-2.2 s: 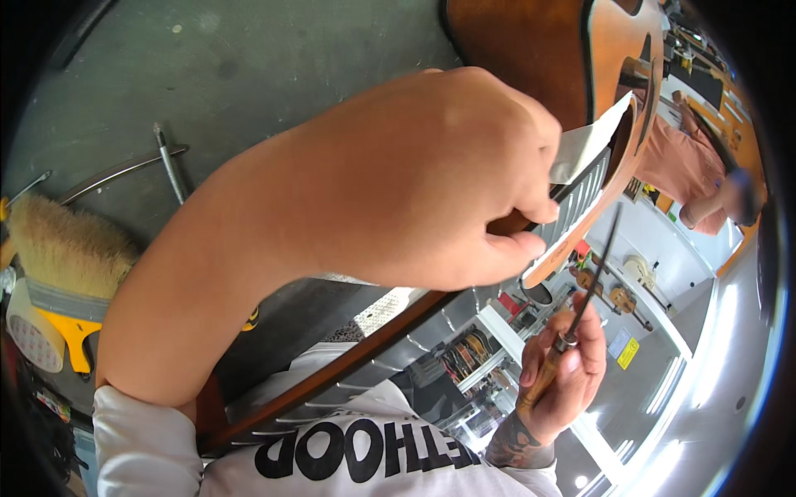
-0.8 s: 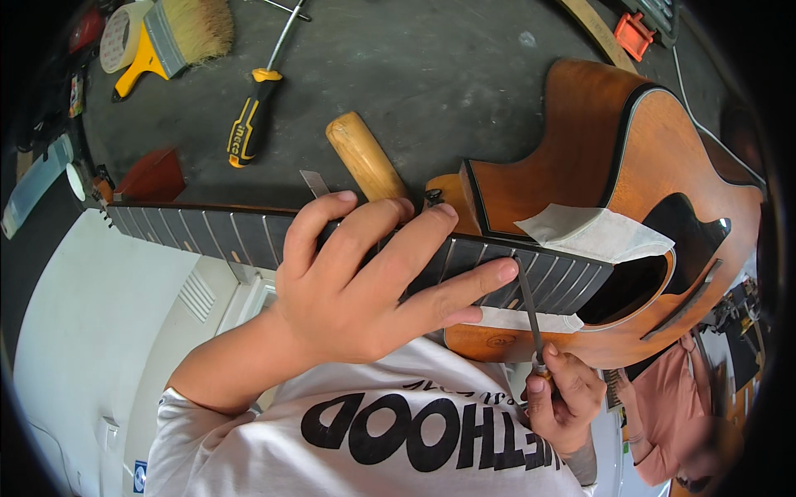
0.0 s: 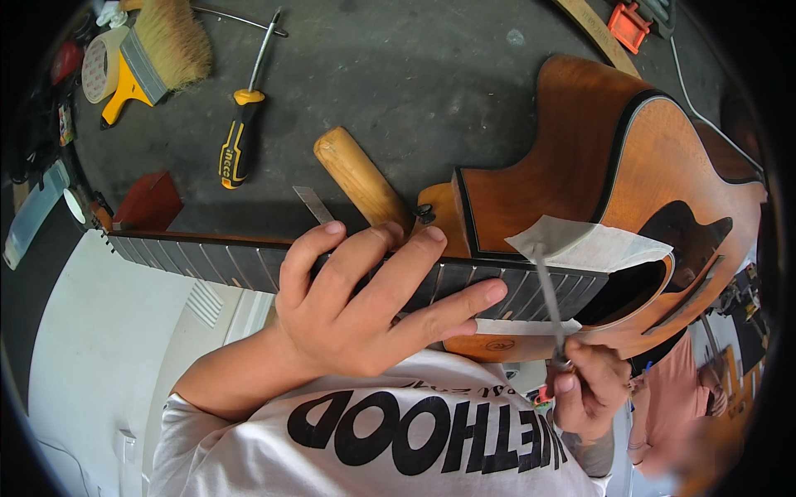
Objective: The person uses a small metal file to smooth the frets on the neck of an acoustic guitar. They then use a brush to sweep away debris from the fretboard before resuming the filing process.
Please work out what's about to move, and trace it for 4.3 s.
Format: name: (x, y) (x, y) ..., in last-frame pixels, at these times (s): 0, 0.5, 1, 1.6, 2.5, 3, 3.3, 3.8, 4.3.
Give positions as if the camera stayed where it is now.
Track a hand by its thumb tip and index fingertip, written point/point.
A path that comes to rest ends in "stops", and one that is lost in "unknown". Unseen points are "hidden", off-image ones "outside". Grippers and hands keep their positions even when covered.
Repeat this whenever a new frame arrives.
small metal file with wooden handle: (556, 329) (531, 342) (558, 333) (531, 335) (524, 334) (541, 338) (523, 330) (558, 308) (531, 324)
left hand: (463, 327)/(486, 284) (466, 332)/(489, 290) (458, 303)/(495, 279) (456, 301)/(495, 280) (461, 315)/(492, 283) (462, 325)/(487, 276) (461, 327)/(483, 275) (459, 324)/(480, 266) (466, 324)/(486, 267)
right hand: (553, 374)/(559, 347) (535, 377)/(536, 347) (553, 370)/(563, 341) (536, 374)/(540, 342) (524, 370)/(531, 341) (533, 382)/(541, 350) (519, 370)/(526, 342) (544, 358)/(558, 328) (521, 371)/(528, 342)

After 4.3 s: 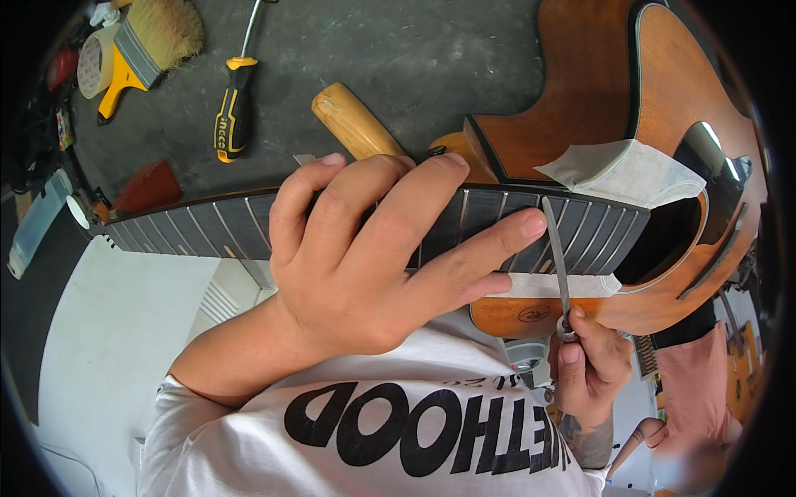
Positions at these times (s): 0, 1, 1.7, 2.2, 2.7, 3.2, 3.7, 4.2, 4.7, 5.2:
small metal file with wooden handle: (563, 292) (583, 312) (600, 310) (568, 284) (649, 271) (641, 254) (538, 290) stops
left hand: (495, 289)/(513, 214) (494, 287)/(515, 231) (493, 295)/(519, 241) (494, 292)/(524, 245) (498, 287)/(526, 200) (481, 280)/(519, 181) (564, 97)/(555, 56) (596, 162)/(571, 145) (599, 184)/(559, 173) (592, 168)/(557, 166)
right hand: (556, 346)/(562, 312) (586, 351)/(590, 317) (597, 354)/(606, 325) (583, 339)/(582, 299) (621, 326)/(637, 287) (620, 318)/(635, 275) (508, 352)/(536, 302) (493, 341)/(526, 289) (510, 341)/(531, 291) (508, 337)/(528, 290)

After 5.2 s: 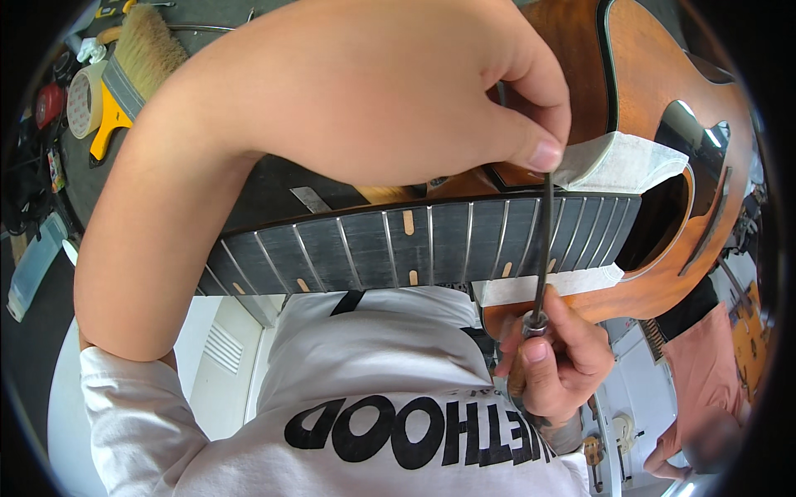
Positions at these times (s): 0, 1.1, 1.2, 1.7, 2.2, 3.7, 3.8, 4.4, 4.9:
small metal file with wooden handle: (542, 283) (538, 284) (537, 292) (505, 278) (503, 277) (622, 282) (621, 282) (589, 243) (514, 270)
left hand: (577, 160)/(544, 165) (604, 151)/(570, 166) (572, 158)/(545, 160) (525, 141)/(503, 150) (521, 141)/(498, 150) (453, 231)/(506, 203) (447, 231)/(501, 202) (490, 257)/(500, 159) (453, 212)/(454, 88)
right hand: (519, 341)/(532, 291) (513, 350)/(525, 299) (508, 355)/(519, 305) (465, 352)/(494, 292) (465, 351)/(490, 294) (576, 334)/(602, 257) (576, 333)/(603, 257) (566, 279)/(588, 221) (494, 310)/(519, 241)

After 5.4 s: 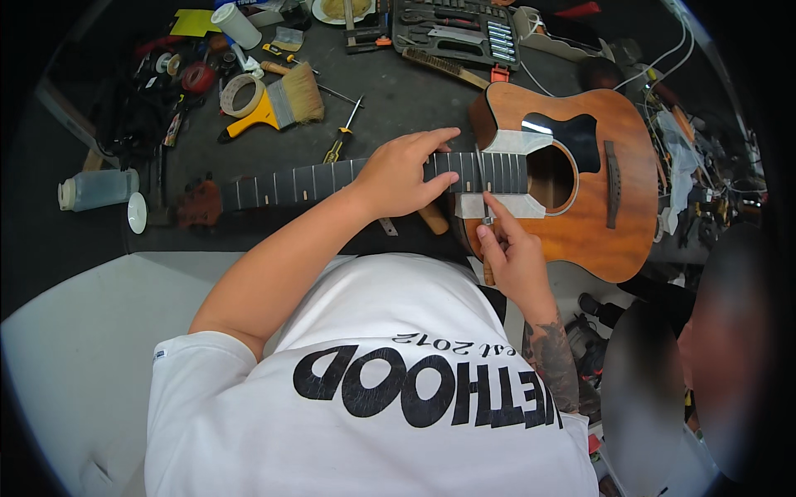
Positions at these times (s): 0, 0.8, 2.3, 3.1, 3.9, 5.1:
small metal file with wooden handle: (485, 209) (474, 209) (532, 205) (532, 206) (538, 205) (523, 184)
wide paintbrush with yellow handle: (279, 104) (279, 104) (279, 104) (276, 103) (447, 172) (384, 68)
left hand: (449, 179)/(456, 131) (444, 172)/(450, 131) (370, 123)/(369, 106) (249, 129)/(248, 114) (385, 155)/(425, 133) (336, 103)/(359, 61)
right hand: (479, 232)/(485, 197) (473, 231)/(479, 196) (522, 218)/(529, 193) (531, 217)/(533, 196) (537, 213)/(536, 195) (543, 192)/(517, 151)

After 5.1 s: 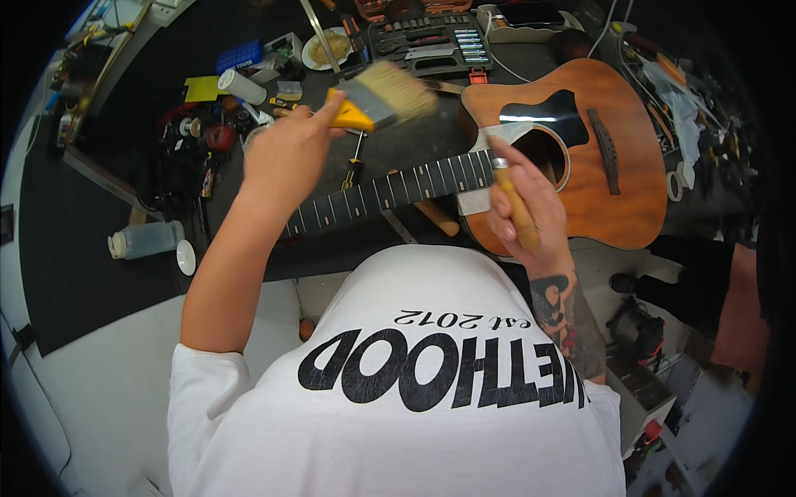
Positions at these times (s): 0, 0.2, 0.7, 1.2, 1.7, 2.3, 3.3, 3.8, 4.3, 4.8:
small metal file with wooden handle: (501, 171) (490, 200) (470, 206) (466, 203) (466, 201) (461, 204) (464, 204) (519, 197) (562, 202) (560, 209)
wide paintbrush with yellow handle: (364, 103) (336, 127) (341, 143) (343, 141) (343, 141) (332, 145) (315, 158) (333, 156) (408, 103) (452, 153)
left hand: (336, 140)/(345, 102) (317, 159)/(315, 125) (323, 175)/(321, 140) (323, 175)/(323, 139) (321, 175)/(322, 139) (311, 178)/(311, 142) (301, 178)/(297, 143) (309, 181)/(314, 144) (364, 119)/(389, 95) (405, 162)/(428, 131)
right hand: (519, 173)/(491, 144) (490, 211)/(489, 180) (469, 216)/(469, 194) (466, 212)/(464, 192) (466, 212)/(464, 193) (459, 219)/(462, 196) (465, 225)/(468, 195) (511, 215)/(515, 196) (558, 214)/(561, 194) (556, 220)/(563, 197)

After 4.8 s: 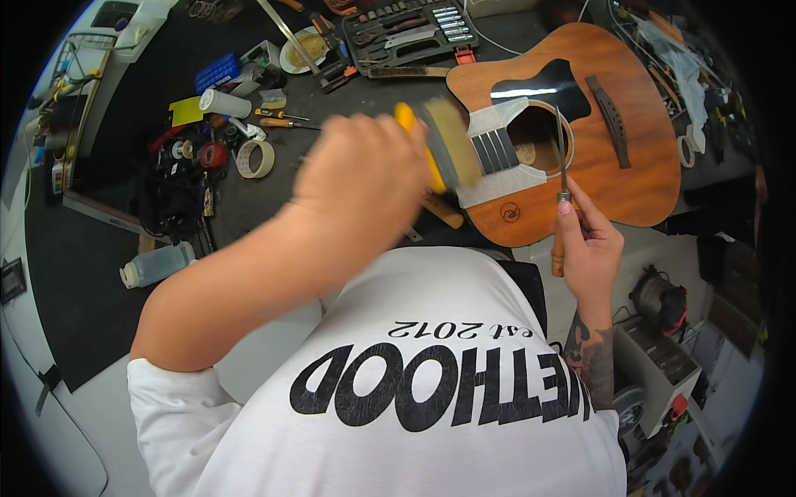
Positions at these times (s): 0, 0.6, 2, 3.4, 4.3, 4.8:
small metal file with wooden handle: (563, 190) (518, 180) (587, 178) (596, 150) (598, 152) (601, 154)
wide paintbrush with yellow handle: (432, 149) (386, 82) (306, 134) (324, 143) stops
left hand: (386, 164)/(407, 125) (342, 118)/(352, 76) (295, 166)/(287, 140) (458, 200)/(428, 116) (443, 208)/(408, 115) (468, 200)/(454, 160)
right hand: (560, 203)/(565, 176) (518, 193)/(518, 171) (577, 195)/(580, 172) (587, 169)/(591, 147) (589, 173)/(595, 149) (591, 175)/(598, 153)

